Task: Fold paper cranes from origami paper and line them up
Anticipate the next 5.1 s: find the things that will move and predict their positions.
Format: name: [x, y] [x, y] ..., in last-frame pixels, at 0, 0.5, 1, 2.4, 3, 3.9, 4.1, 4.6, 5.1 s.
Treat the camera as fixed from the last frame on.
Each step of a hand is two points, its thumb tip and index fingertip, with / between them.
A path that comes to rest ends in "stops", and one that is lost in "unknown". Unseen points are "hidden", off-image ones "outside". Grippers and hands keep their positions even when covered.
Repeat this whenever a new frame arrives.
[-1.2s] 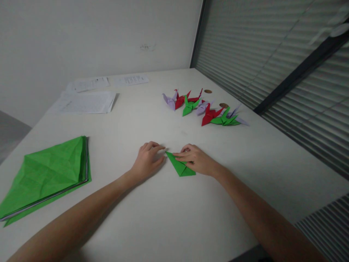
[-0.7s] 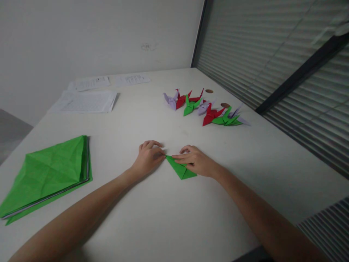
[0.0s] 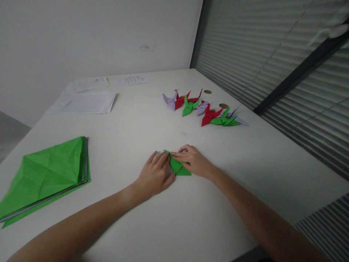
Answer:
left hand: [175, 174]/[174, 160] [174, 171]/[172, 159] [175, 170]/[172, 158] [172, 167]/[172, 161] stops
right hand: [182, 160]/[169, 158] [183, 162]/[169, 157] [184, 163]/[169, 157] [181, 164]/[168, 159] [180, 164]/[168, 158] [181, 168]/[171, 161] [181, 168]/[170, 161] [184, 176]/[181, 170] [185, 173]/[181, 170]

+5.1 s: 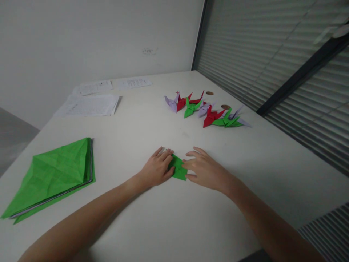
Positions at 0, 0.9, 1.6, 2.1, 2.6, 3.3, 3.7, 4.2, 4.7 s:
partly folded green origami paper: [178, 167] [177, 162] [174, 158] stops
left hand: [174, 168]/[176, 159] [176, 173]/[180, 168] [174, 169]/[178, 166] [173, 164]/[174, 162] [172, 163]/[169, 168] [171, 162]/[171, 158] [171, 164]/[167, 166] [171, 164]/[166, 166] [172, 164]/[175, 158]
right hand: [187, 174]/[183, 170] [184, 177]/[180, 170] [182, 167]/[181, 166] [179, 161]/[179, 161] [181, 158]/[183, 161] [179, 160]/[181, 162] stops

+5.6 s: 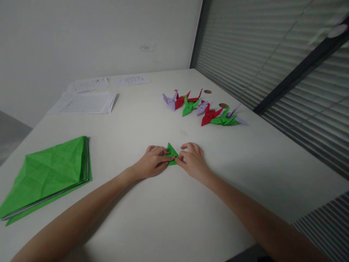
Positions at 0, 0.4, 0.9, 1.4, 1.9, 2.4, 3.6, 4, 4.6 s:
right hand: [176, 158]/[181, 162] [177, 159]/[183, 161] [180, 157]/[186, 161] [178, 167]/[174, 166] [187, 163]/[186, 166] [182, 169]/[176, 169] [177, 164]/[178, 163] [176, 161]/[176, 161] [176, 160]/[179, 153]

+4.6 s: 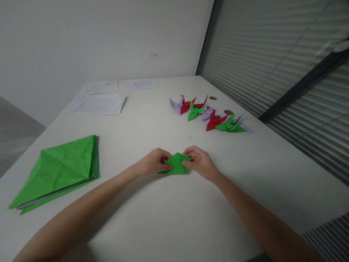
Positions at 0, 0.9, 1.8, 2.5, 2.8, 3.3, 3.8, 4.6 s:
partly folded green origami paper: [177, 164] [177, 158] [176, 155] stops
left hand: [173, 167]/[172, 168] [177, 171]/[174, 166] [175, 164]/[173, 164] [173, 159]/[168, 162] [174, 159]/[167, 161] [169, 156]/[165, 160] [170, 160]/[166, 160] [175, 166]/[172, 168]
right hand: [182, 163]/[184, 156] [186, 166]/[177, 164] [180, 165]/[180, 164] [180, 158]/[184, 161] [179, 158]/[184, 162] [179, 158]/[184, 161] [179, 158]/[184, 161] [179, 155]/[185, 160]

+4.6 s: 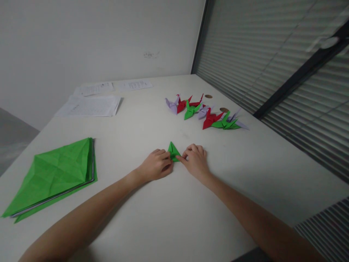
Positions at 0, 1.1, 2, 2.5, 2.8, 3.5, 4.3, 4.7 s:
partly folded green origami paper: [173, 154] [174, 153] [173, 153] [173, 154] [174, 154] [176, 161] [175, 173] [180, 167]
left hand: [173, 165]/[170, 167] [169, 167]/[168, 169] [167, 167]/[166, 170] [166, 165]/[164, 170] [167, 167]/[167, 170] [170, 168]/[172, 164] [168, 174]/[179, 157] [172, 174]/[178, 162]
right hand: [177, 154]/[183, 159] [174, 158]/[184, 159] [181, 160]/[175, 159] [184, 162]/[184, 166] [184, 159]/[185, 160] [182, 164]/[180, 162] [184, 168]/[178, 163] [187, 160]/[185, 163]

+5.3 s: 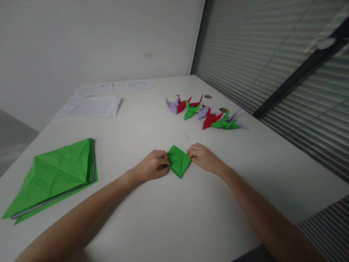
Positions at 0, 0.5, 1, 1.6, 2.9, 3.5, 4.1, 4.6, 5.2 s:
partly folded green origami paper: [179, 161] [177, 161] [177, 162] [178, 164] [178, 170] [178, 156] [177, 154] [174, 154] [174, 156]
left hand: [170, 168]/[172, 167] [171, 171]/[167, 170] [170, 171]/[173, 166] [170, 168]/[168, 167] [169, 162]/[169, 168] [172, 167]/[176, 165] [168, 162]/[170, 165] [172, 166]/[169, 165] [167, 159]/[163, 159]
right hand: [190, 156]/[189, 162] [186, 168]/[183, 162] [185, 167]/[183, 163] [183, 170]/[179, 162] [181, 165]/[185, 169] [182, 161]/[185, 138] [182, 169]/[178, 163] [180, 168]/[178, 167] [183, 159]/[184, 160]

